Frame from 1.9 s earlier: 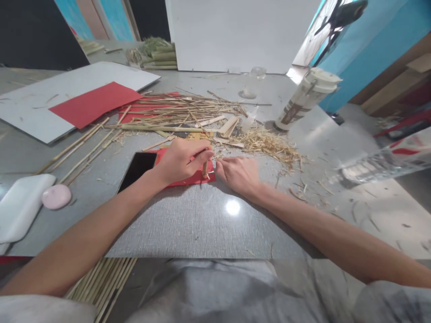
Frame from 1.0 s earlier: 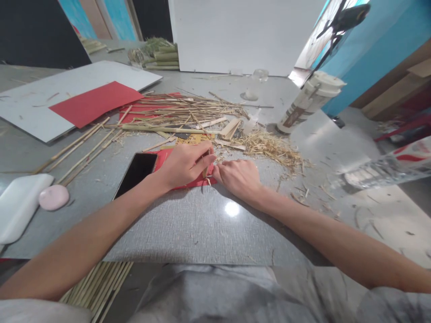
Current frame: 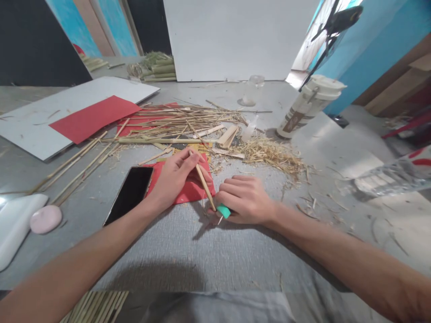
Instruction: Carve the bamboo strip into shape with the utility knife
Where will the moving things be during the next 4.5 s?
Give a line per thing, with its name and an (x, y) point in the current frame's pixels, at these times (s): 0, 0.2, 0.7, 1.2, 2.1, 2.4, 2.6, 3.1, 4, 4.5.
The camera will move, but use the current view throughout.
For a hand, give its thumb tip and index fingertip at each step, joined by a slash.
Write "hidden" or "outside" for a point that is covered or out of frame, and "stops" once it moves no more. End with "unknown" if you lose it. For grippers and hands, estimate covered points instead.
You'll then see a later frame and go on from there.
pointed bamboo strip: (205, 186) (206, 179) (209, 181) (210, 185) (204, 176) (205, 184) (206, 186) (206, 188) stops
green and black utility knife: (223, 212) (224, 214) (227, 218) (227, 220) (225, 208) (221, 184) (223, 185) (220, 184) (220, 186) (220, 187)
left hand: (203, 153)/(201, 162) (219, 182)/(210, 152) (219, 195)/(215, 149) (218, 189)/(217, 156) (206, 163)/(204, 166) (210, 179)/(209, 185) (210, 182)/(210, 188) (208, 184)/(211, 190) (206, 185)/(208, 190) (210, 186)/(208, 192)
right hand: (207, 210)/(222, 206) (210, 208)/(222, 208) (209, 214)/(224, 213) (208, 219)/(224, 214) (212, 226)/(223, 207) (224, 176)/(229, 192) (224, 175)/(231, 191) (222, 172)/(228, 188) stops

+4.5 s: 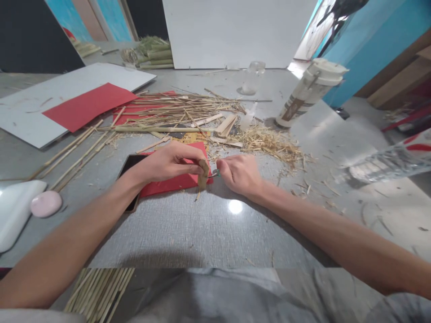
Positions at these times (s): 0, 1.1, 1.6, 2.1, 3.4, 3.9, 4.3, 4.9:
pointed bamboo strip: (203, 175) (203, 176) (202, 176) (203, 177) (202, 174) (186, 144) (193, 160) (207, 164)
green and black utility knife: (217, 173) (214, 173) (215, 174) (215, 170) (207, 183) (205, 184) (233, 151) (247, 175)
left hand: (207, 170)/(205, 176) (208, 172)/(206, 178) (205, 172)/(204, 179) (206, 173)/(205, 179) (206, 169)/(204, 177) (186, 136)/(188, 138) (192, 138)/(187, 143) (212, 190)/(218, 169)
right hand: (217, 159)/(225, 178) (214, 163)/(223, 179) (217, 164)/(223, 178) (216, 161)/(218, 177) (209, 170)/(219, 180) (207, 172)/(218, 182) (238, 146)/(235, 167) (215, 194)/(235, 191)

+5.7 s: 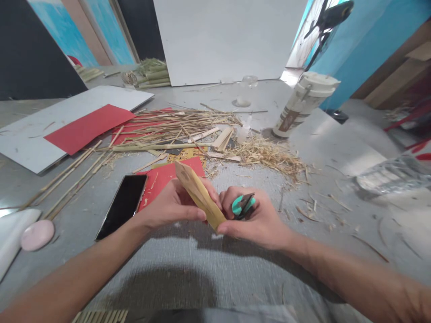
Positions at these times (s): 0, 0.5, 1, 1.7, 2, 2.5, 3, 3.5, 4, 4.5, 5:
pointed bamboo strip: (201, 196) (203, 194) (209, 189) (213, 173) (210, 175) (209, 176) (208, 173) (211, 197) (202, 181) stops
green and black utility knife: (243, 205) (237, 209) (235, 184) (227, 183) (222, 184) (225, 180) (245, 175) (250, 170) (222, 185) (217, 195) (219, 191)
left hand: (207, 222)/(212, 203) (206, 211)/(202, 203) (209, 186)/(220, 194) (214, 192)/(212, 203) (210, 188)/(204, 202) (209, 183)/(206, 198) (203, 179)/(188, 203) (220, 205)/(209, 223) (204, 187)/(204, 205) (204, 193)/(198, 209) (204, 191)/(196, 209)
right hand: (212, 235)/(230, 221) (213, 231)/(223, 227) (234, 194)/(226, 189) (219, 190)/(227, 190) (219, 189)/(224, 194) (221, 186)/(227, 189) (231, 181)/(239, 173) (232, 177)/(234, 182) (221, 190)/(226, 195) (214, 201)/(222, 204) (217, 196)/(226, 195)

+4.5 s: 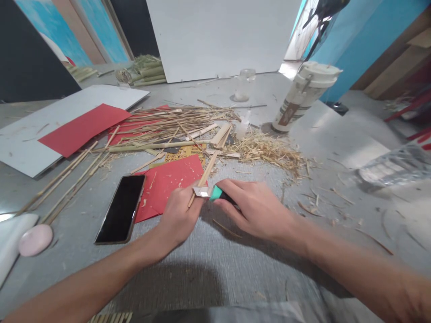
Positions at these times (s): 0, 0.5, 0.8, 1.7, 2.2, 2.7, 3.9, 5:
green and black utility knife: (216, 193) (219, 189) (222, 181) (220, 185) (221, 186) (230, 185) (234, 195) (232, 181)
left hand: (203, 192)/(198, 208) (203, 190)/(196, 208) (205, 186)/(199, 207) (204, 187)/(198, 207) (203, 189)/(199, 209) (201, 201)/(220, 200) (201, 191)/(205, 205) (209, 188)/(208, 203)
right hand: (214, 200)/(222, 202) (216, 194)/(226, 192) (220, 187)/(230, 188) (218, 191)/(226, 191) (218, 195)/(228, 194) (226, 193)/(231, 189) (226, 213)/(230, 199) (223, 190)/(239, 187)

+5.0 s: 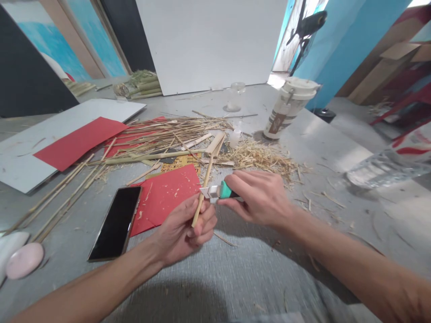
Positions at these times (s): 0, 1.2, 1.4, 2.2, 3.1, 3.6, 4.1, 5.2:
pointed bamboo strip: (203, 191) (202, 189) (204, 188) (204, 191) (211, 199) (214, 203) (218, 208) (216, 209)
green and black utility knife: (226, 190) (224, 184) (225, 184) (226, 183) (287, 131) (245, 172) (243, 176) (240, 180)
left hand: (202, 198)/(202, 214) (203, 197)/(204, 212) (204, 197)/(204, 211) (207, 200)/(205, 215) outside (214, 216)/(217, 223) (221, 219)/(223, 225) (223, 225)/(207, 185)
right hand: (216, 199)/(232, 195) (215, 194)/(232, 192) (216, 194)/(234, 193) (216, 192)/(233, 191) (270, 134)/(288, 150) (236, 167)/(242, 184) (224, 186)/(228, 188) (224, 190)/(226, 193)

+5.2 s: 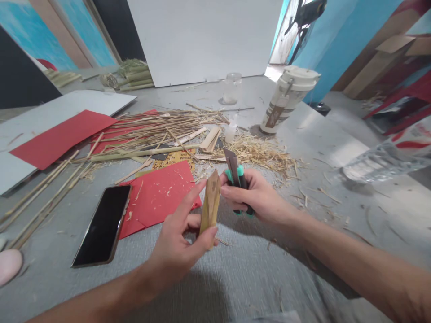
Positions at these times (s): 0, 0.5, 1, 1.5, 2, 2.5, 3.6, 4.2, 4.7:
pointed bamboo strip: (210, 208) (210, 208) (205, 201) (193, 188) (201, 195) (210, 210) (211, 220) (216, 220) (208, 215)
green and black utility knife: (236, 178) (237, 177) (227, 185) (222, 197) (224, 194) (250, 165) (256, 164) (249, 176) (241, 172)
left hand: (217, 226)/(201, 183) (217, 226)/(202, 185) (204, 205)/(207, 191) (194, 197)/(199, 208) (199, 208)/(207, 215) (205, 226)/(211, 236) (205, 230)/(207, 246) (206, 227)/(217, 232) (210, 221)/(214, 229)
right hand: (218, 189)/(220, 191) (219, 189)/(220, 191) (212, 199)/(220, 207) (217, 211)/(230, 205) (216, 206)/(228, 200) (234, 171)/(247, 180) (235, 166)/(240, 174) (224, 198)/(221, 186) (223, 181)/(218, 168)

